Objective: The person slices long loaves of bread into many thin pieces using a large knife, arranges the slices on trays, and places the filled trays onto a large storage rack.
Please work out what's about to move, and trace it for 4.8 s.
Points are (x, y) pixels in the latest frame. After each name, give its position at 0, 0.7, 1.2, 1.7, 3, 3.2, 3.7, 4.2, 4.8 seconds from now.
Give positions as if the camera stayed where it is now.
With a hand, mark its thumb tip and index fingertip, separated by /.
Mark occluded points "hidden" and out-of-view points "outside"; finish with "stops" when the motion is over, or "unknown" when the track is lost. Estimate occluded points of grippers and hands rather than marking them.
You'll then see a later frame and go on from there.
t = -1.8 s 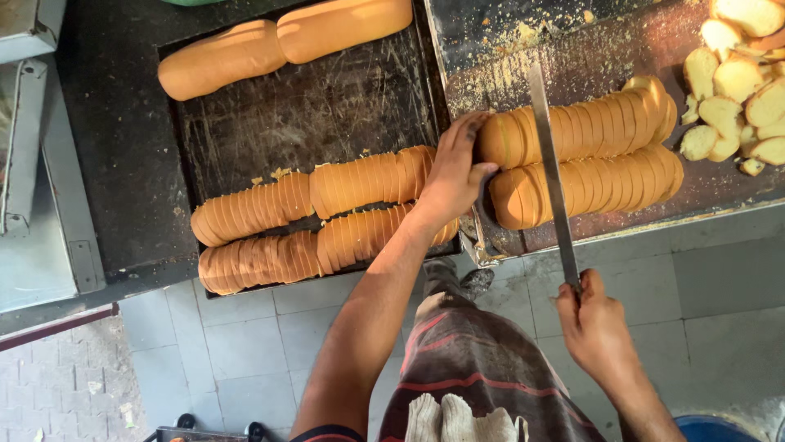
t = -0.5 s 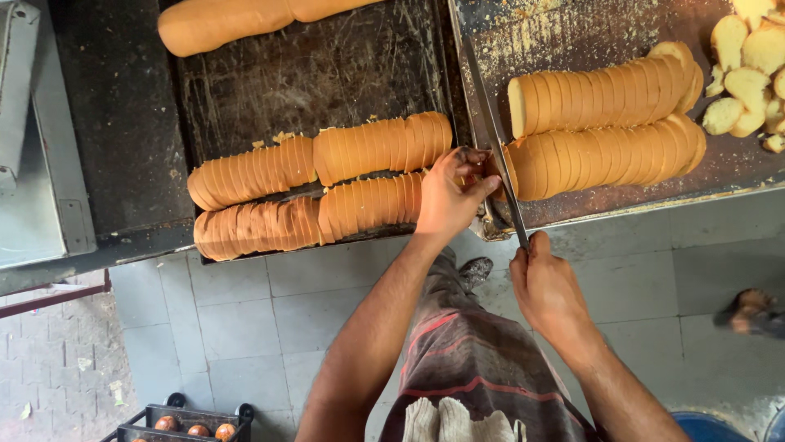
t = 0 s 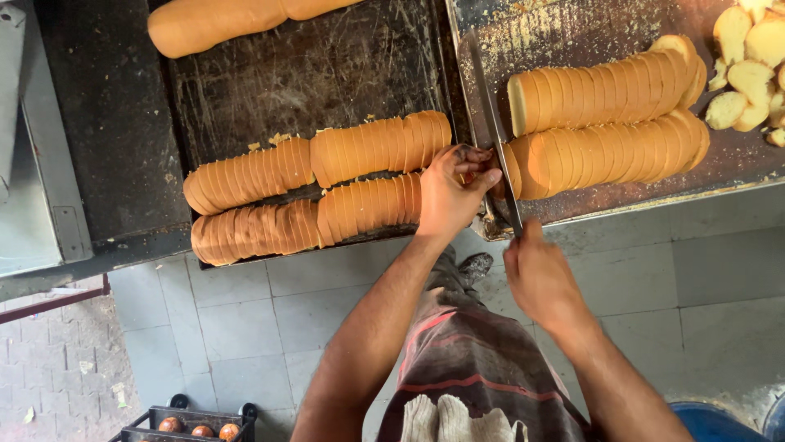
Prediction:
long bread knife: (498, 147) (504, 203) (493, 151) (640, 178) outside outside outside stops
sliced bread loaf: (605, 91) (605, 91) (605, 91) (605, 91) (673, 95) (696, 80) (692, 36) (662, 36) (652, 49)
bread end piece: (486, 168) (481, 161) (468, 169) (537, 78) hidden hidden hidden hidden hidden
left hand: (496, 173)/(481, 160) (491, 167)/(482, 150) (465, 165)/(457, 141) (537, 100)/(521, 44) (568, 132)/(575, 62) (608, 121)/(604, 66) (618, 66)/(607, 21) (639, 80)/outside (640, 82)/(626, 4)
right hand: (515, 250)/(526, 247) (512, 288)/(526, 277) (509, 239)/(523, 235) (587, 299)/(590, 289) outside outside (777, 57)/outside (736, 77)/outside (713, 73)/outside

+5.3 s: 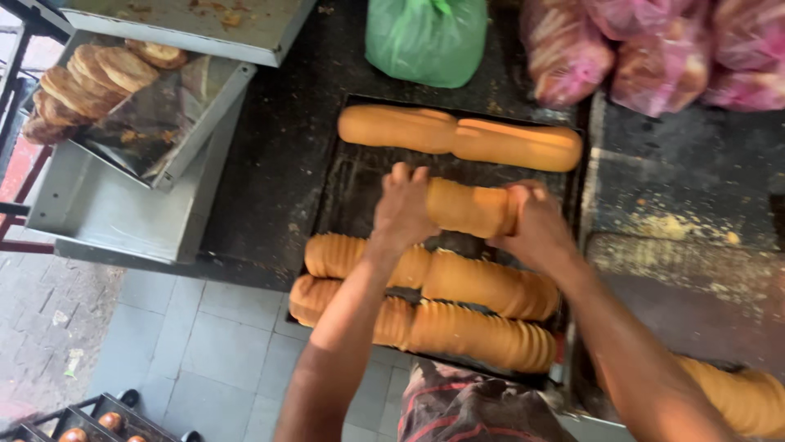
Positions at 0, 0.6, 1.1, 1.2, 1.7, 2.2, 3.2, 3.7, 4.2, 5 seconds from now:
long bread knife: outside outside outside outside outside outside (649, 328) (640, 312) (633, 306) (633, 322)
sliced bread loaf: (466, 207) (401, 228) (367, 181) stops
sliced bread loaf: (730, 395) (730, 395) (730, 395) (730, 395) (758, 394) (761, 393) stops
bread end piece: hidden hidden hidden hidden (658, 360) (658, 360) (647, 346) (642, 345) (639, 344) (628, 359)
left hand: (438, 232)/(427, 169) (376, 239)/(330, 185) (396, 219)/(347, 178) (461, 251)/(419, 201) (650, 396)/(679, 332) (672, 381)/(668, 334) (652, 356)/(649, 332) (650, 356)/(644, 332) (650, 357)/(647, 331) (627, 357)/(627, 320)
right hand: (489, 245)/(507, 193) (412, 239)/(419, 193) (759, 353)/(778, 356) outside outside outside outside (627, 434)/(639, 438) (618, 416)/(631, 419) (620, 419)/(636, 422)

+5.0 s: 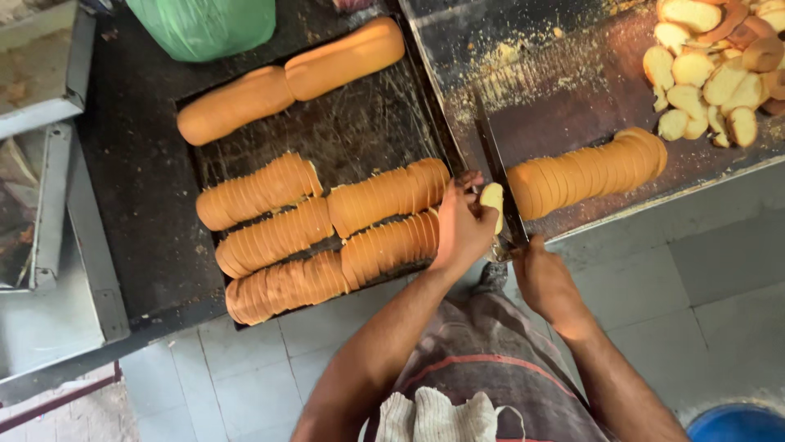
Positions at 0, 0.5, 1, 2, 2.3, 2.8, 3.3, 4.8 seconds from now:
long bread knife: (498, 172) (645, 120) (657, 69) outside stops
sliced bread loaf: (586, 173) (586, 173) (631, 120) (532, 60) (408, 57) (389, 74) stops
golden bread loaf: (235, 106) (235, 106) (235, 106) (235, 106) (235, 106) (315, 79) (323, 81) (522, 92)
golden bread loaf: (345, 59) (345, 59) (345, 59) (345, 59) (345, 59) (416, 17) (420, 15) (585, 94)
bread end piece: (492, 204) (545, 83) hidden hidden hidden hidden hidden hidden
left hand: (489, 203)/(478, 175) (546, 99)/(525, 68) (589, 179)/(561, 107) (497, 112)/(482, 58) (409, 102)/(375, 59) (315, 68)/(272, 22) (301, 62)/(278, 18) (565, 73)/(511, 42)
right hand: (515, 252)/(529, 247) (622, 244)/(628, 247) (718, 123)/(737, 121) (566, 95)/(566, 33) (454, 78)/(438, 33) (391, 26)/outside (391, 22)/outside (605, 79)/(614, 44)

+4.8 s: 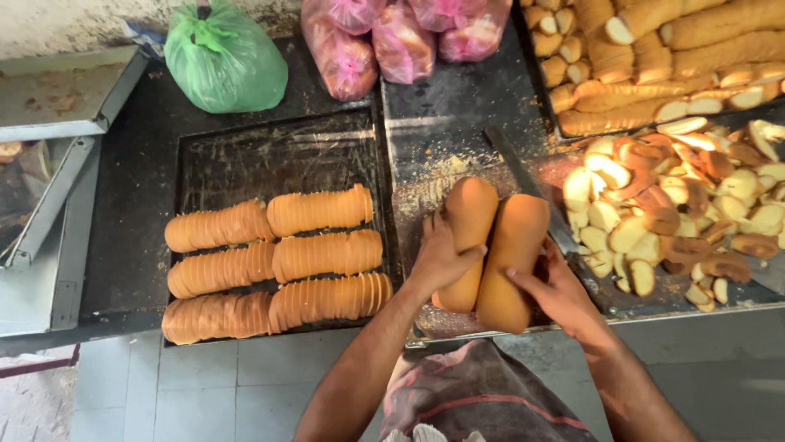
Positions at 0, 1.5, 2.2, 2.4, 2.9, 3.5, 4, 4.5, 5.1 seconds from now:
long bread knife: (534, 194) (574, 273) (594, 253) (562, 286) (555, 281) (549, 263) (548, 270) (553, 301) (554, 341)
golden bread loaf: (465, 243) (499, 259) stops
golden bread loaf: (513, 263) (508, 306) stops
left hand: (487, 249)/(446, 209) (482, 347)/(439, 273) (486, 344)/(436, 274) (485, 345)/(434, 275) (495, 346)/(441, 276) (547, 247)/(534, 223) (548, 245)/(533, 225) (550, 246)/(537, 224) (550, 250)/(535, 232)
right hand: (514, 268)/(530, 233) (602, 366)/(613, 348) (624, 333)/(633, 323) (584, 378)/(594, 369) (578, 371)/(590, 370) (574, 359)/(586, 360) (573, 374)/(585, 376) (570, 400)/(585, 396) (566, 427)/(579, 420)

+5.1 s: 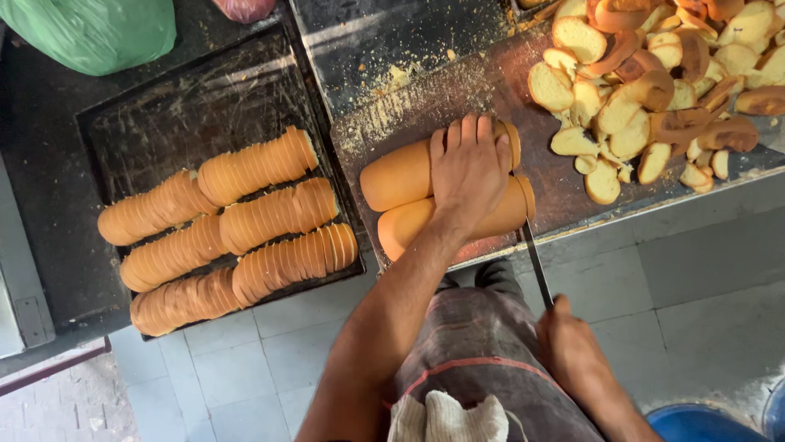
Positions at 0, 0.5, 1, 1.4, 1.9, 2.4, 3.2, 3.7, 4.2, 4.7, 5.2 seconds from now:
long bread knife: (529, 233) (513, 159) (503, 148) (502, 156) (506, 150) (521, 194) (504, 172) (517, 144) (515, 181) (502, 163) (496, 152)
right hand: (542, 316)/(555, 306) (532, 260)/(547, 258) (523, 260)/(537, 255) (521, 261)/(533, 256) (529, 256)/(543, 252) (538, 292)/(554, 286) (522, 275)/(537, 268) (535, 248)/(551, 247) (526, 279)/(541, 271) (520, 262)/(535, 258) (521, 259)/(536, 250)

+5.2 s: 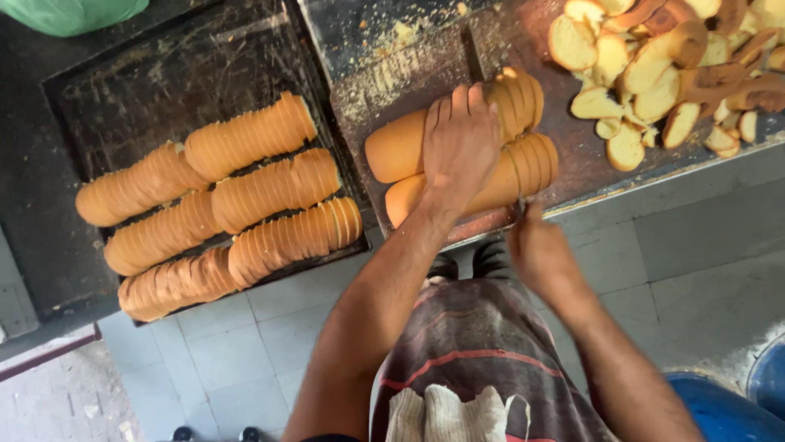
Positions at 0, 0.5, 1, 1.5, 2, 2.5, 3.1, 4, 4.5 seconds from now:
long bread knife: (495, 129) (517, 168) (522, 195) (517, 211) (512, 130) (513, 137) (523, 202) (512, 131) (506, 122)
right hand: (517, 239)/(533, 230) (532, 267)/(550, 261) (532, 283)/(550, 272) (527, 290)/(542, 279) (533, 242)/(548, 240) (529, 245)/(545, 237) (536, 280)/(550, 275) (529, 238)/(544, 230) (526, 232)/(535, 217)

